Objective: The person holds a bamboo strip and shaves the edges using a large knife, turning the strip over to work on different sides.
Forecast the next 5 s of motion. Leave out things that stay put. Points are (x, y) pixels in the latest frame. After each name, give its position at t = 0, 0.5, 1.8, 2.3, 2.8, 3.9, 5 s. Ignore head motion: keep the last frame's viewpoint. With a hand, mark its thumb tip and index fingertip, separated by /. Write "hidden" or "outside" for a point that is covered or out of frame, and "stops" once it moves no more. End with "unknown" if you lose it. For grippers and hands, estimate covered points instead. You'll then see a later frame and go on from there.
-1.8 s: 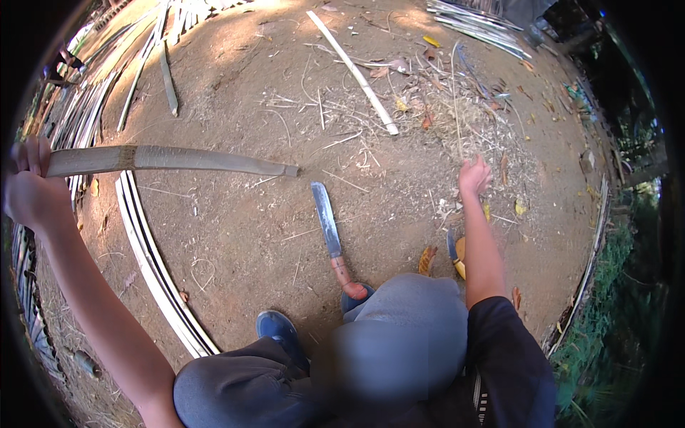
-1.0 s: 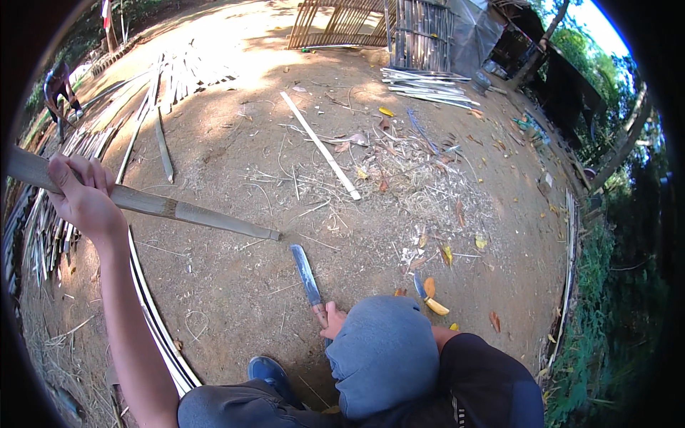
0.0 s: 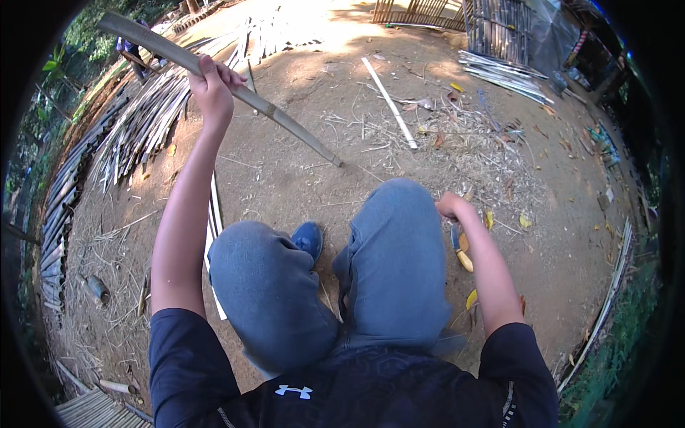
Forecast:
long bamboo strip: (246, 96) (254, 90) hidden (255, 97) (237, 104) (195, 134) (198, 172)
large knife with reddish wooden handle: (419, 190) (428, 205) (417, 146) (416, 155) hidden (295, 157) (242, 170)
left hand: (204, 55)/(214, 67) (223, 48)/(235, 57) unknown
right hand: (436, 206)/(445, 213) (434, 203)/(443, 212) (454, 184)/(465, 192) (436, 182)/(451, 187) (429, 189)/(427, 191) (334, 195)/(340, 194) (278, 209)/(278, 202)

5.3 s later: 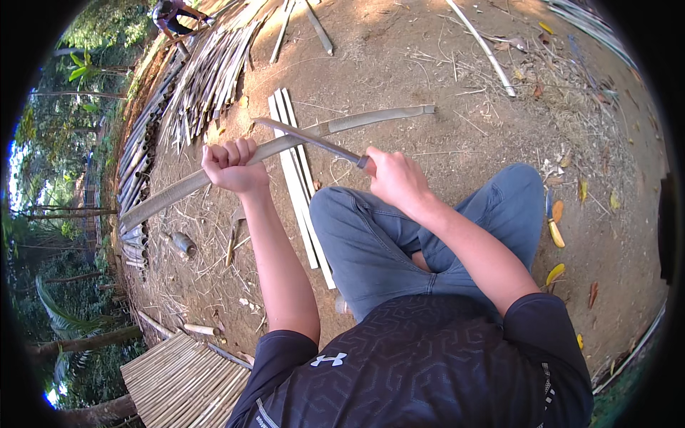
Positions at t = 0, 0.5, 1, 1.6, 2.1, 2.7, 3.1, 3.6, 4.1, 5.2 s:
long bamboo strip: (278, 144) (284, 145) (285, 143) (291, 139) (296, 138) (296, 140) (298, 135) (300, 140) (296, 134) (305, 115)
large knife with reddish wooden handle: (326, 146) (341, 143) (358, 135) (374, 127) (396, 121) (408, 123) (447, 121) (458, 131) (416, 118) (421, 116)
left hand: (205, 149)/(224, 165) (206, 152)/(222, 167) (207, 153)/(225, 168) (207, 149)/(225, 162) (207, 150)/(221, 161) (203, 153)/(218, 165) (205, 145)/(221, 159) (208, 149)/(223, 163) (211, 138)/(227, 158) (215, 112)/(232, 134)
right hand: (378, 169)/(378, 163) (384, 166)/(383, 162) (396, 162)/(392, 156) (406, 152)/(404, 147) (424, 142)/(424, 137) (435, 142)/(434, 140) (460, 138)/(463, 136) (467, 142)/(472, 142) (443, 142)/(445, 142) (438, 151)/(440, 151)

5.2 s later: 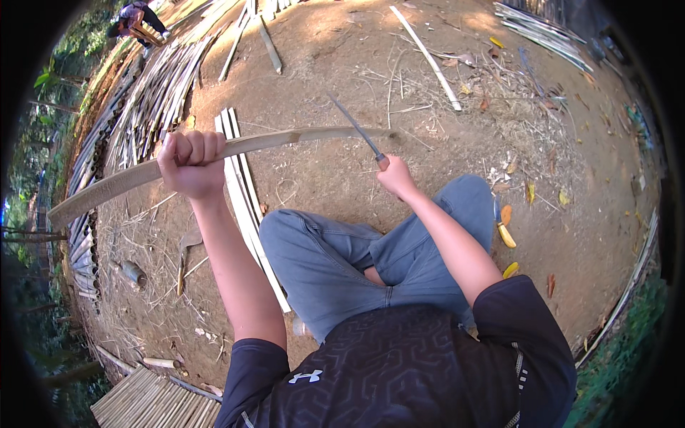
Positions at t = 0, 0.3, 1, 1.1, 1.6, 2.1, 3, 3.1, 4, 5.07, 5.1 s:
long bamboo strip: (255, 142) (251, 147) (256, 142) (251, 148) (245, 148) (243, 131) (247, 123) (247, 126) (246, 130) (227, 139) (227, 141)
large knife with reddish wooden handle: (365, 136) (352, 142) (381, 140) (365, 139) (366, 142) (394, 141) (387, 138) (380, 138) (394, 142) (316, 131) (314, 133)
left hand: (166, 139)/(182, 163) (164, 145)/(176, 171) (166, 138)/(178, 164) (162, 145)/(174, 170) (166, 136)/(180, 162) (176, 103)/(192, 130) (174, 92)/(191, 119) (169, 98)/(187, 124) (171, 111)/(187, 135) (167, 119)/(180, 144) (167, 121)/(179, 145)
right hand: (382, 169)/(384, 169) (379, 162)/(382, 162) (388, 159)/(390, 160) (382, 161)/(383, 162) (384, 164)/(385, 163) (402, 165)/(404, 164) (401, 162)/(403, 159) (393, 161)/(396, 159) (404, 164)/(404, 167) (359, 169)/(364, 165) (358, 169)/(362, 164)

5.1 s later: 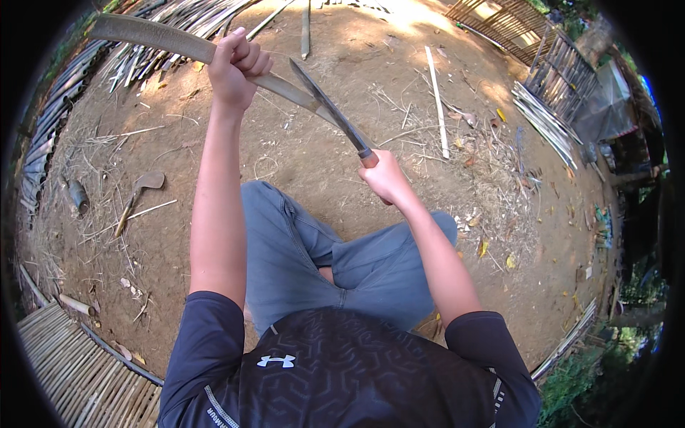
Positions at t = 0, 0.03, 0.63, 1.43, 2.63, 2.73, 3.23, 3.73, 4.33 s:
long bamboo strip: (276, 85) (274, 86) (280, 93) (292, 91) (323, 73) (331, 64) (361, 53) (359, 50) (393, 66)
large knife with reddish wooden handle: (342, 122) (340, 123) (335, 121) (348, 118) (372, 129) (377, 130) (394, 124) (385, 121) (396, 125)
left hand: (236, 32)/(228, 63) (234, 34)/(226, 64) (227, 42)/(223, 73) (240, 40)/(229, 72) outside/(274, 34) outside/(296, 14) outside outside outside
right hand: (364, 171)/(370, 169) (363, 171)/(368, 168) (354, 167)/(355, 165) (370, 163)/(365, 160) (381, 175)/(384, 175) (385, 178)/(386, 181) (390, 176)/(397, 177) (381, 177)/(388, 175) (378, 176)/(384, 177)

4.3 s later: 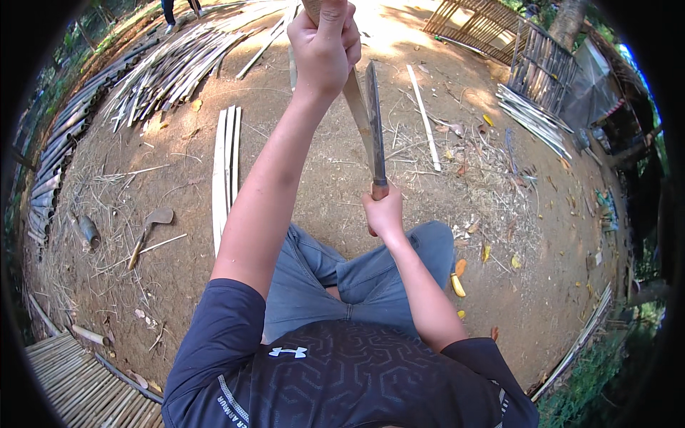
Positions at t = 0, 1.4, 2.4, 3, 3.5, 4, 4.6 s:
long bamboo strip: (353, 94) (312, 89) (285, 94) (302, 99) (303, 100) (307, 99) (264, 99)
large knife with reddish wooden handle: (377, 144) (349, 132) (319, 131) (339, 145) (369, 171) (372, 173) (321, 172)
left hand: outside/(332, 23) (224, 9)/(257, 30) (183, 32)/(223, 47) (194, 26)/(234, 44) (191, 24)/(230, 44) (199, 16)/(235, 36) outside/(188, 27)
right hand: (367, 193)/(373, 193) (357, 180)/(359, 175) (345, 181)/(345, 174) (354, 195)/(355, 191) (371, 196)/(370, 195) (368, 200)/(371, 200) (322, 204)/(323, 202)

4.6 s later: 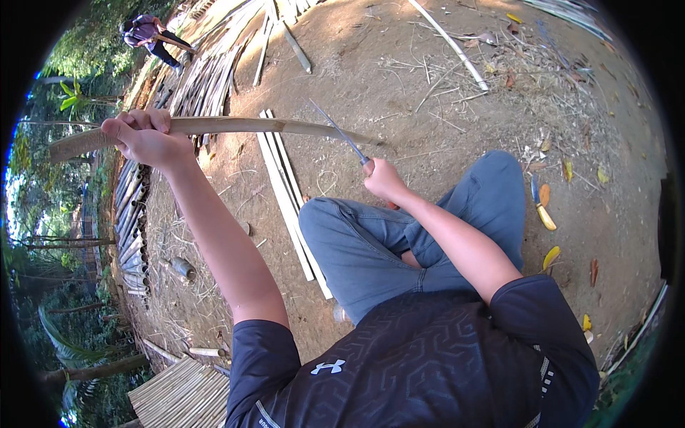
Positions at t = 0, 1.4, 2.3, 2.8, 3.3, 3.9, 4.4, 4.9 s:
long bamboo strip: (230, 124) (238, 155) (240, 168) (240, 163) (237, 175) (238, 171) (239, 168) (241, 162)
large knife with reddish wooden handle: (351, 143) (352, 154) (351, 151) (361, 152) (348, 163) (353, 157) (382, 154) (371, 154)
left hand: (98, 130)/(131, 125) (103, 189)/(125, 176) (114, 199)/(130, 193) (113, 192)/(129, 186) (117, 205)/(131, 201) (118, 202)/(130, 198) (117, 196)/(132, 192) (110, 195)/(129, 186)
right hand: (365, 174)/(367, 171) (373, 175)/(373, 171) (368, 177)/(367, 172) (378, 174)/(379, 169) (371, 179)/(372, 176) (376, 176)/(378, 173) (391, 173)/(394, 171) (380, 178)/(381, 179)

